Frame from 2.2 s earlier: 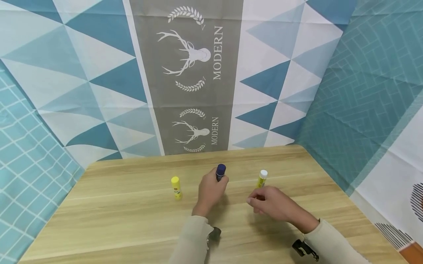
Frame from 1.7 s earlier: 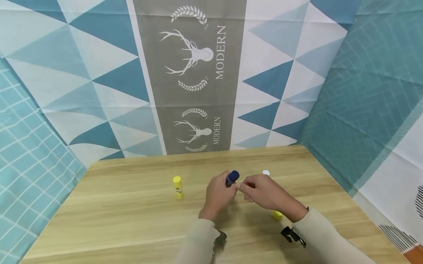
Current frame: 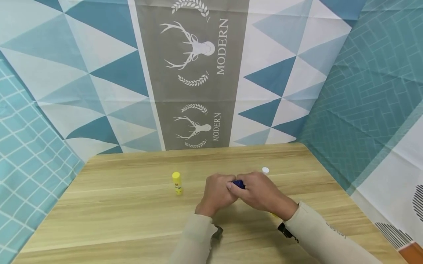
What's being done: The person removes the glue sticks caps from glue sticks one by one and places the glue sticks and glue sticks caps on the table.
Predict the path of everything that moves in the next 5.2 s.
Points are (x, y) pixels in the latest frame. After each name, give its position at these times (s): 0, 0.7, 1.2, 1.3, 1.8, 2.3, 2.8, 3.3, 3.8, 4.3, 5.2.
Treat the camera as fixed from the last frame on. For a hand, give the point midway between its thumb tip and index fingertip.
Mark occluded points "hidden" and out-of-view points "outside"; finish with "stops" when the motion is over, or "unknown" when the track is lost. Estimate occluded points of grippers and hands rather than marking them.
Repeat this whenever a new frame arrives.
dark blue cap: (239, 184) (240, 184) (266, 171) (267, 173) (263, 178) (256, 182) (253, 188) (250, 195) (249, 200) (246, 204) (242, 209)
left hand: (230, 190) (232, 190) (220, 185) (222, 186) (226, 188) stops
right hand: (232, 191) (234, 191) (261, 178) (260, 180) (258, 184) (251, 188) (247, 195) (244, 202) (242, 207) (240, 212) (237, 217)

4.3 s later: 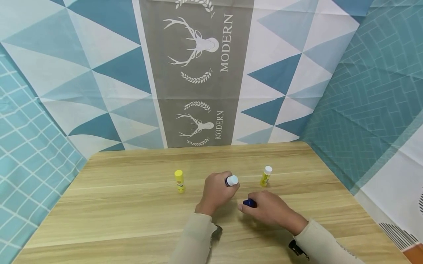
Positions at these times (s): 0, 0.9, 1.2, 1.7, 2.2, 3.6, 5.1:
dark blue cap: (249, 203) (245, 208) (244, 210) (244, 210) (243, 212) (240, 213) (240, 215)
left hand: (229, 187) (229, 187) (229, 187) (229, 187) (228, 186) (228, 186) (232, 175)
right hand: (243, 211) (240, 216) (239, 217) (240, 219) (238, 220) (236, 222) (228, 187)

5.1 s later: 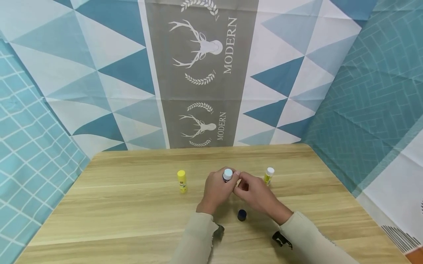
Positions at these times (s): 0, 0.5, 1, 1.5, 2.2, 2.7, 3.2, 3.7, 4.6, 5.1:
yellow glue stick: (182, 185) (182, 185) (182, 185) (182, 185) (182, 185) (182, 185) (182, 185) (182, 185) (181, 182) (176, 179)
left hand: (235, 176) (237, 176) (236, 172) (219, 165) (213, 167) (215, 168) (208, 173) (166, 173) (181, 185) (179, 180)
right hand: (231, 188) (226, 184) (226, 185) (227, 182) (225, 186) (224, 187) (230, 192) (226, 199) (220, 209) (202, 203)

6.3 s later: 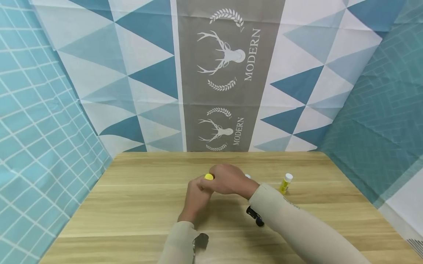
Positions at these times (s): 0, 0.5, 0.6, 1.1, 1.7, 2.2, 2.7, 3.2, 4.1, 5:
left hand: (209, 187) (203, 191) (203, 191) (201, 191) (201, 191) (203, 191) (202, 191) (203, 190) (206, 189) (208, 190)

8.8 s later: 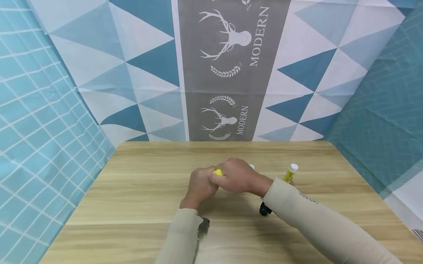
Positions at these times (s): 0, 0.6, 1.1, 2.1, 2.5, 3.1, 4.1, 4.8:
yellow cap: (217, 172) (230, 162) (225, 169) (224, 168) (223, 177) (218, 191) (218, 200) (217, 207)
left hand: (211, 180) (204, 172) (206, 172) stops
right hand: (215, 179) (225, 169) (219, 176) (219, 177) (218, 185) (215, 200) (214, 210) (215, 216)

